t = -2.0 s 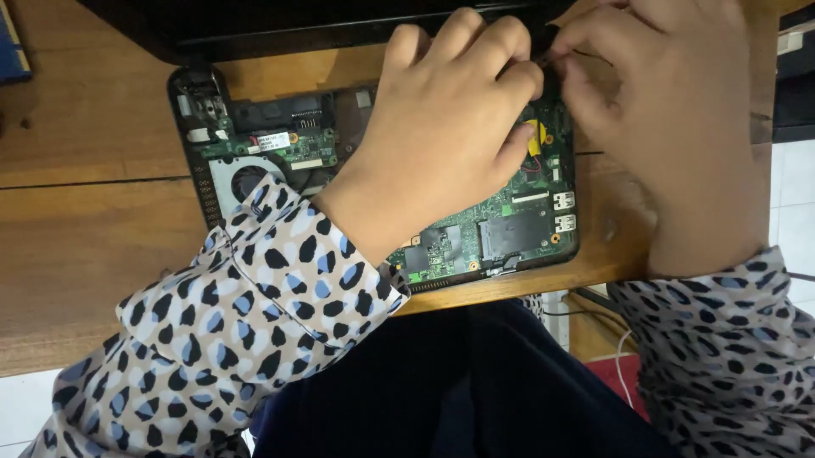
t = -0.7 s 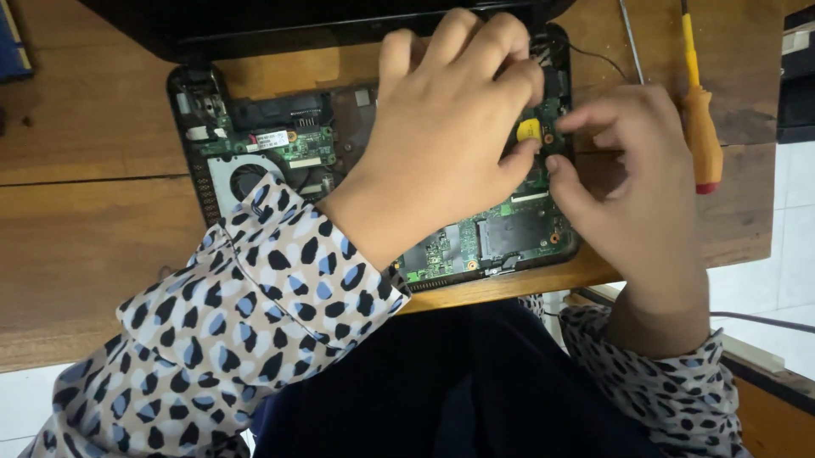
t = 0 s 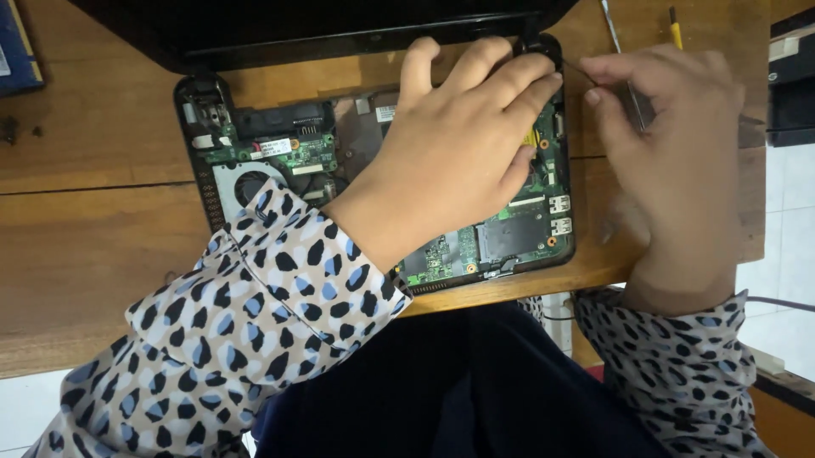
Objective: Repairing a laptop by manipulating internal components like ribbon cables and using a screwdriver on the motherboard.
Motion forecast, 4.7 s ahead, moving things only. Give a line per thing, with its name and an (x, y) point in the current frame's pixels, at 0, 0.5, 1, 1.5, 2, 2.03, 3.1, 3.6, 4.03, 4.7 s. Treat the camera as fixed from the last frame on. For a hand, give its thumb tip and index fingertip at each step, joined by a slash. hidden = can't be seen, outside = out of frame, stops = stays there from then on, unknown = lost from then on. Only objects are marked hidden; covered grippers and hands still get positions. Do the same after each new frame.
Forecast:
thin black wire: (579, 69) (561, 115) (564, 125) (556, 80) (558, 87) (559, 87) (559, 68) (563, 59) (560, 57) (550, 68)
left hand: (526, 147)/(550, 75) (520, 151)/(529, 93) (516, 139)/(553, 106) (529, 134)/(527, 115) (525, 118)/(555, 137) (523, 119)/(551, 138) (515, 122)/(530, 128) (528, 129)/(526, 130) (545, 152)/(521, 143) (545, 139)/(520, 144)
right hand: (597, 89)/(578, 67) (567, 133)/(564, 110) (565, 126)/(575, 116) (565, 80)/(565, 77) (570, 99)/(548, 59) (569, 96)/(548, 59) (554, 75)/(551, 59) (568, 64)/(558, 49) (570, 57)/(559, 54) (562, 62)/(552, 60)

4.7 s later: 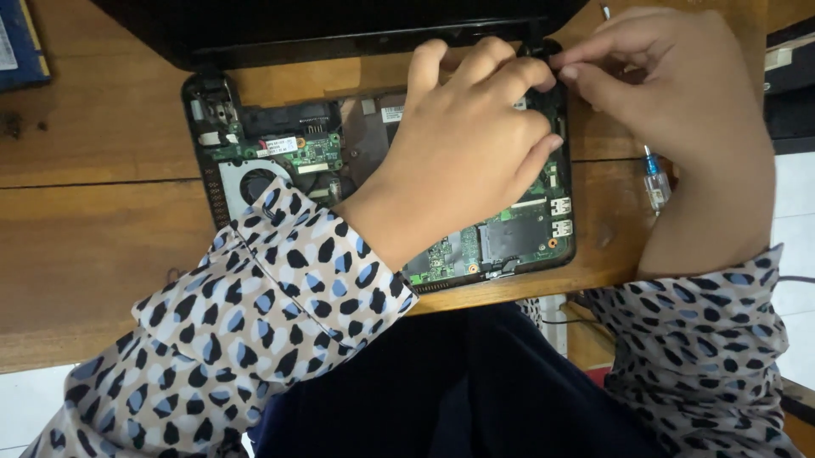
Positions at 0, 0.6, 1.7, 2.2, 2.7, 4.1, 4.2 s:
thin black wire: (558, 69) (569, 90) (563, 103) (563, 112) (569, 70) (564, 96) (567, 97)
left hand: (552, 139)/(527, 144) (594, 137)/(544, 110) (549, 112)/(549, 108) (562, 131)/(553, 102) (511, 87)/(522, 86) (545, 91)/(570, 76) (552, 94)/(579, 79)
right hand: (569, 63)/(559, 61) (588, 92)/(576, 51) (566, 103)/(576, 74) (581, 117)/(569, 110) (597, 89)/(584, 80) (553, 118)/(578, 97) (554, 114)/(590, 72)

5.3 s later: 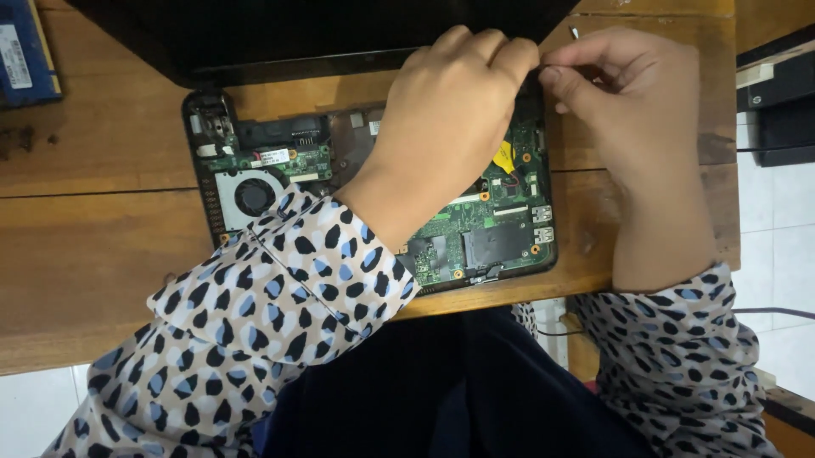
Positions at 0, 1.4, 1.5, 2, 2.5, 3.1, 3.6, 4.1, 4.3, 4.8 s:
thin black wire: (540, 67) (548, 74) (548, 74) (548, 67) (534, 70) (527, 80) (538, 81) (530, 76) (528, 72) (533, 81)
left hand: (500, 87)/(515, 76) (489, 87)/(521, 73) (489, 87)/(521, 73) (484, 92)/(517, 78) (491, 91)/(499, 97) (502, 93)/(495, 102) (486, 95)/(506, 87) (474, 94)/(498, 82) (465, 105)/(492, 98) (503, 109)/(498, 109)
right hand: (543, 71)/(547, 61) (543, 80)/(547, 79) (543, 78)/(545, 81) (551, 74)/(566, 87) (542, 78)/(540, 77) (560, 88)/(546, 75) (556, 91)/(554, 75) (540, 82)/(540, 69) (543, 80)/(538, 70) (557, 94)/(549, 84)

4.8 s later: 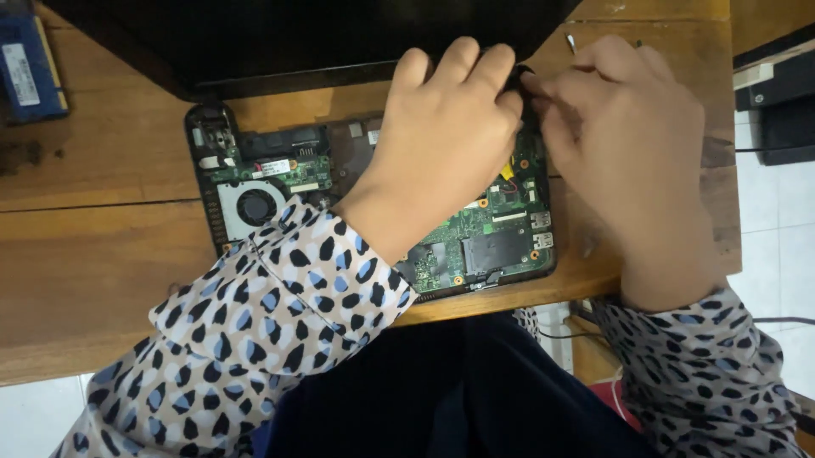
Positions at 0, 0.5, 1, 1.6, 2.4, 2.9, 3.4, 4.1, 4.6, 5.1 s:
screwdriver with clear blue handle: (572, 43) (572, 43) (572, 43) (572, 43) (572, 43) (703, 79) (720, 65) (710, 70) (706, 84) (705, 90)
left hand: (496, 114)/(492, 115) (503, 110)/(493, 112) (473, 117)/(495, 113) (483, 112)/(500, 116) (502, 118)/(509, 127) (518, 131)/(510, 140) stops
right hand: (551, 99)/(542, 89) (548, 107)/(545, 96) (571, 110)/(547, 86) (581, 104)/(546, 68) (590, 134)/(617, 123) (715, 63)/(698, 47) (774, 83)/(669, 114) (649, 85)/(638, 91) (608, 80)/(614, 76) (606, 78)/(619, 73)

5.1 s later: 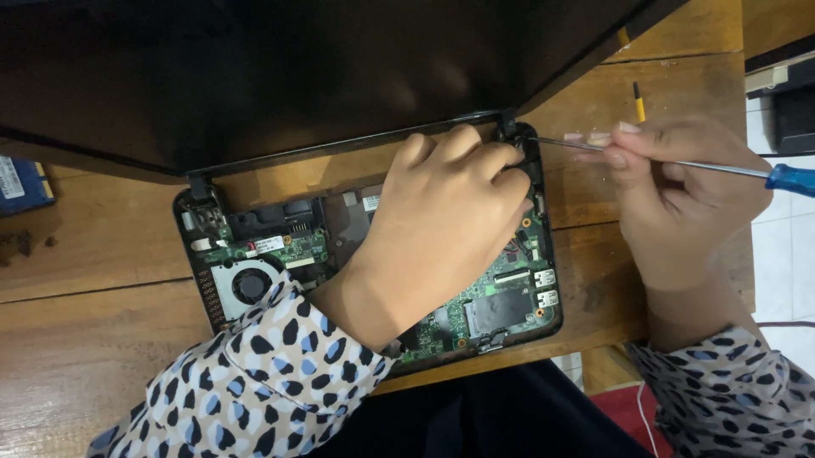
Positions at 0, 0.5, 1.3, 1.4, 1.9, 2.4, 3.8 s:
screwdriver with clear blue handle: (713, 167) (687, 196) (726, 173) (717, 170) (713, 180) (704, 174) (719, 177)
left hand: (515, 191)/(502, 199) (515, 195)/(503, 197) (525, 207)/(514, 203) (526, 208)/(512, 204) (519, 196)/(500, 188) (511, 203)/(519, 148) (512, 207)/(506, 158)
right hand: (606, 135)/(620, 131) (563, 160)/(562, 151) (610, 144)/(641, 155) (599, 143)/(627, 158) (604, 147)/(630, 162) (585, 147)/(610, 164) (590, 145)/(596, 159)

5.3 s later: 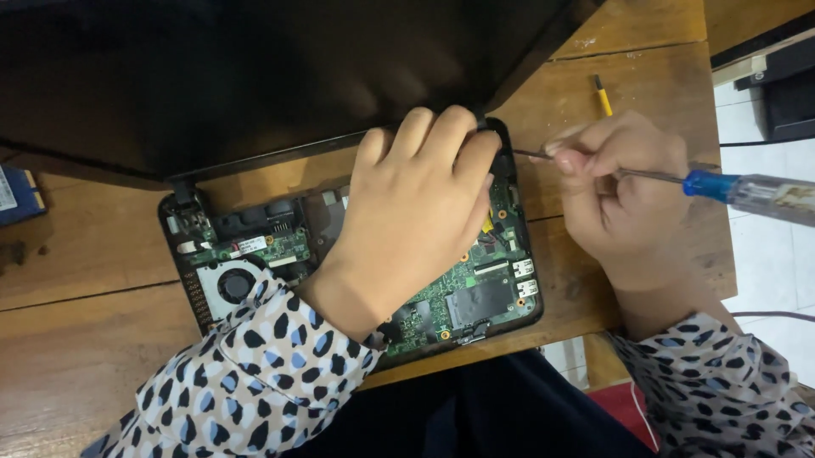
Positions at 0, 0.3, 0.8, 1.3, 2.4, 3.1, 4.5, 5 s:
open black laptop with exposed motherboard: (344, 216) (344, 216) (344, 216) (344, 205) (359, 198) stops
screwdriver with clear blue handle: (669, 177) (764, 228) (710, 232) (554, 326) stops
short white ribbon cable: hidden hidden hidden hidden outside (39, 74) (272, 316) (225, 320)
short white ribbon cable: hidden hidden hidden hidden outside (55, 96) (161, 337) (159, 329)
left hand: (478, 171)/(482, 151) (460, 170)/(475, 155) (325, 388)/(261, 288) (322, 415)/(209, 302) (305, 444)/(160, 336) (31, 107)/(55, 120) (248, 341)/(240, 321) (235, 296)/(240, 291)
right hand: (565, 153)/(591, 163) (615, 148)/(660, 164) (683, 186)/(663, 209) (590, 254)/(552, 231) (507, 297)/(513, 241) (505, 320)/(514, 244) (319, 273)/(331, 278) (300, 278)/(306, 292)

